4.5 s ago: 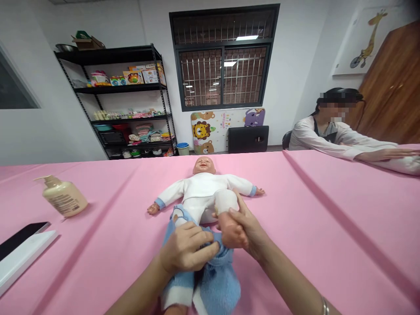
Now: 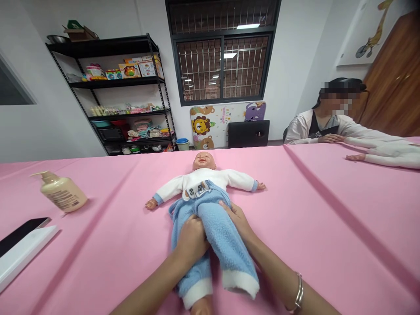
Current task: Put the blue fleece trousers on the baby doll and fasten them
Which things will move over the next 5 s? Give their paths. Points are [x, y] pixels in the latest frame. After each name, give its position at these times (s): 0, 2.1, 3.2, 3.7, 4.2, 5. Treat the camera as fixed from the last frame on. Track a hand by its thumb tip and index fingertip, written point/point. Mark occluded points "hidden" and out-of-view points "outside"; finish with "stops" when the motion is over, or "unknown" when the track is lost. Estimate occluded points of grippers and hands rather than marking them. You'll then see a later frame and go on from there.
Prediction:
baby doll in white top: [205, 194] [204, 195] [204, 201] [206, 207] [212, 204] [216, 211]
blue fleece trousers: [210, 232] [201, 219] [208, 234] [211, 247] [217, 240] [225, 249]
left hand: [210, 232]/[214, 234] [197, 201]/[206, 221] [188, 199]/[190, 195] [189, 206]/[191, 206] [191, 207]/[195, 210] [190, 203]/[188, 204]

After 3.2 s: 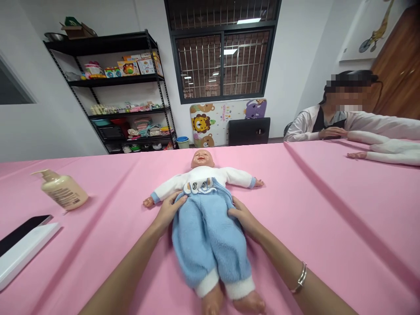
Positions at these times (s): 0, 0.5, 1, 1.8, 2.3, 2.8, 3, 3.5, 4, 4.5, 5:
baby doll in white top: [205, 198] [207, 204] [213, 201] [217, 208] stops
blue fleece trousers: [209, 231] [211, 243] [218, 237] [226, 246] [225, 245] [224, 245] [223, 245] [229, 246] stops
left hand: [189, 196]/[190, 192] [189, 203]/[191, 203] [192, 204]/[195, 207] [191, 200]/[188, 201] [186, 194]/[189, 195] [193, 198]/[195, 196] [192, 197]/[194, 198] [197, 201]/[198, 201] [197, 200]/[198, 198] stops
right hand: [226, 209]/[220, 199] [230, 198]/[231, 199] [238, 195]/[228, 195] [247, 199]/[251, 198] [250, 196]/[247, 195] [241, 206]/[233, 202] [247, 208]/[236, 202] [240, 202]/[240, 197] [247, 198]/[247, 190] [244, 204]/[240, 199] [245, 209]/[241, 200]

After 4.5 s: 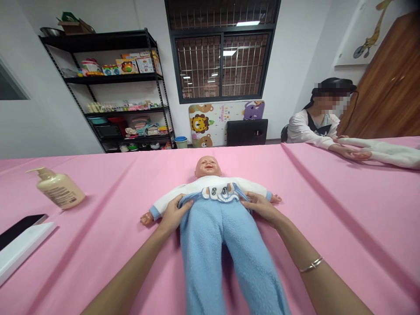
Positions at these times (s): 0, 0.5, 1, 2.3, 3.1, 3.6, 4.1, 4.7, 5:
left hand: [194, 200]/[195, 196] [195, 201]/[196, 197] [194, 204]/[197, 205] [181, 196]/[176, 192] unknown
right hand: [240, 204]/[237, 199] [241, 208]/[237, 200] [240, 202]/[243, 207] [247, 194]/[250, 190] [156, 207]/[169, 186] [165, 181]/[179, 192] [173, 179]/[173, 174] [196, 158]/[203, 163] [240, 175]/[242, 173]

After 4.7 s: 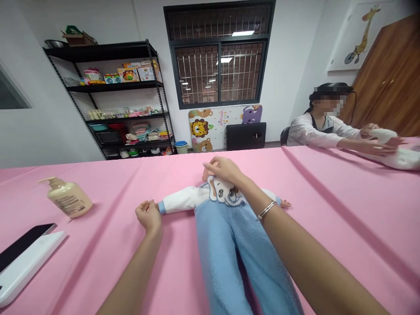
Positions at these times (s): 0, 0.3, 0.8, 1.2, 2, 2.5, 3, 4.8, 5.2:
blue fleece trousers: [235, 249] [235, 249] [237, 249] [236, 248] [234, 251] [232, 252] [232, 253] [228, 253] [231, 251]
left hand: [156, 204]/[148, 203] [150, 210]/[143, 204] [217, 209]/[224, 209] [262, 224]/[258, 222] [244, 199]/[245, 183] [246, 199]/[248, 178] [253, 207]/[259, 191] [227, 181]/[237, 174] [201, 198]/[198, 212]
right hand: [205, 164]/[211, 168] [248, 179]/[249, 177] [253, 207]/[258, 213] [256, 213]/[251, 209] [272, 212]/[272, 203] [262, 193]/[265, 176] [255, 200]/[252, 203] [267, 188]/[262, 184] [266, 195]/[268, 193]

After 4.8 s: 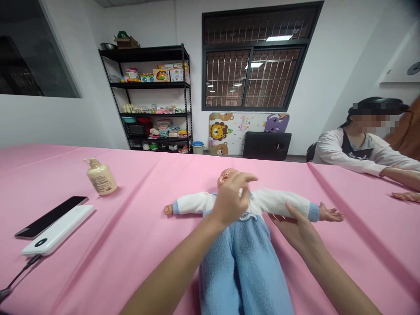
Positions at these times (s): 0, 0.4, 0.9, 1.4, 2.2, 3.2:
left hand: [246, 187]/[258, 181] [215, 199]/[210, 212] [214, 206]/[216, 207] [214, 200]/[217, 202] [213, 202]/[215, 202] [219, 208]/[212, 218]
right hand: [288, 202]/[282, 198] [284, 210]/[287, 208] [278, 215]/[274, 214] [265, 215]/[268, 228] [267, 211]/[266, 212] [268, 222]/[279, 239]

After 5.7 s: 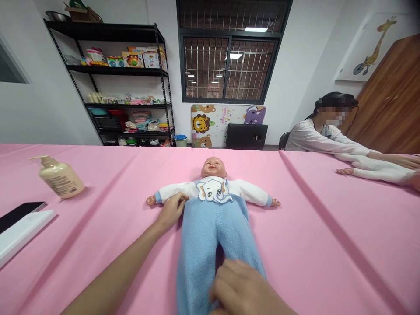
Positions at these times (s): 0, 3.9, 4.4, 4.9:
baby doll in white top: [214, 208] [198, 197] [211, 201] [226, 206]
blue fleece trousers: [217, 241] [199, 236] [213, 241] [229, 248]
right hand: [202, 313]/[215, 308] [204, 164]/[202, 164] [204, 154]/[205, 153] [214, 174]/[211, 153]

